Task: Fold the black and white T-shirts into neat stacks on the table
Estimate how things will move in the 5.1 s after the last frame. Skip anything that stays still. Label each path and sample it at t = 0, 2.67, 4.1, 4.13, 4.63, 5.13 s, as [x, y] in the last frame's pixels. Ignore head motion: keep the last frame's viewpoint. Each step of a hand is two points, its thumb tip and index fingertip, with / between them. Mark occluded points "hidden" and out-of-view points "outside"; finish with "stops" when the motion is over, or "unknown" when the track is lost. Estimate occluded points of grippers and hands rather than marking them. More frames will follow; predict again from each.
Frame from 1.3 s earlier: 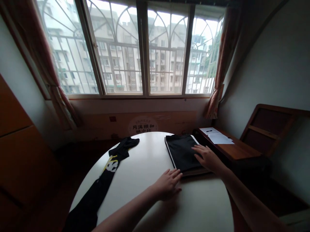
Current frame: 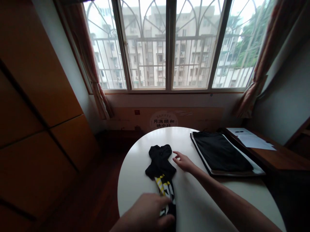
black T-shirt with white and yellow print: [166, 190] [162, 171] [158, 172] [158, 173] [160, 172] [163, 174]
right hand: [173, 158]/[172, 152] [187, 132]/[188, 133] [157, 149]/[158, 143] [157, 149]/[159, 143] [149, 135]/[148, 134] [154, 137]/[149, 137]

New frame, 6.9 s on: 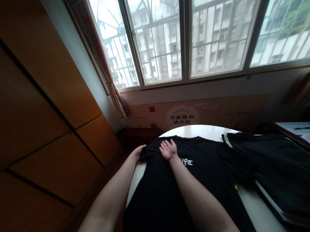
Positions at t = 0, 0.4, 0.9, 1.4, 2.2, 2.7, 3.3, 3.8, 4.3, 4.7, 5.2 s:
black T-shirt with white and yellow print: [184, 188] [184, 189] [186, 189] [188, 187] [185, 188] [191, 193] [185, 195] stops
left hand: [147, 143]/[148, 148] [144, 143]/[144, 143] [159, 135]/[160, 133] [152, 169]/[159, 155] [170, 143]/[163, 138] [180, 135]/[176, 129] [230, 166]/[223, 154] [237, 176]/[227, 168] [241, 181]/[232, 179] [225, 160]/[219, 150] unknown
right hand: [171, 140]/[165, 137] [171, 139]/[165, 139] [172, 139]/[162, 138] [181, 134]/[174, 131] [198, 105]/[193, 99] [246, 157]/[257, 158] [252, 147]/[249, 147] [244, 142]/[243, 142] [243, 139]/[242, 142] [243, 143]/[241, 144] [232, 152]/[224, 144]

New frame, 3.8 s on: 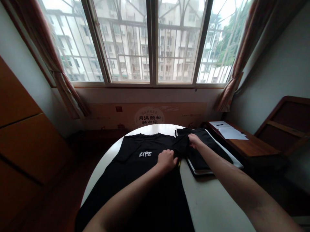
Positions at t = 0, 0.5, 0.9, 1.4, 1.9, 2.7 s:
black T-shirt with white and yellow print: [143, 184] [142, 185] [142, 182] [142, 182] [141, 182] [138, 172]
left hand: [178, 159]/[174, 156] [180, 162]/[176, 162] [174, 150]/[171, 144] unknown
right hand: [185, 136]/[185, 136] [185, 134]/[185, 137] [185, 137]/[184, 138] [177, 143]/[174, 138] [176, 164]/[171, 159] [173, 165]/[172, 154]

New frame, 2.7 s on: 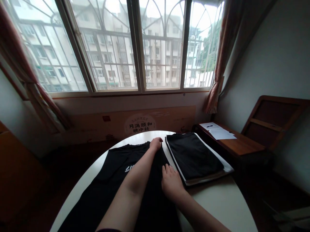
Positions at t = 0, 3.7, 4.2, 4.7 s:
black T-shirt with white and yellow print: [124, 193] [138, 210] [140, 216] outside
right hand: [164, 179]/[163, 166] [140, 140]/[142, 140] [147, 145]/[149, 143] outside

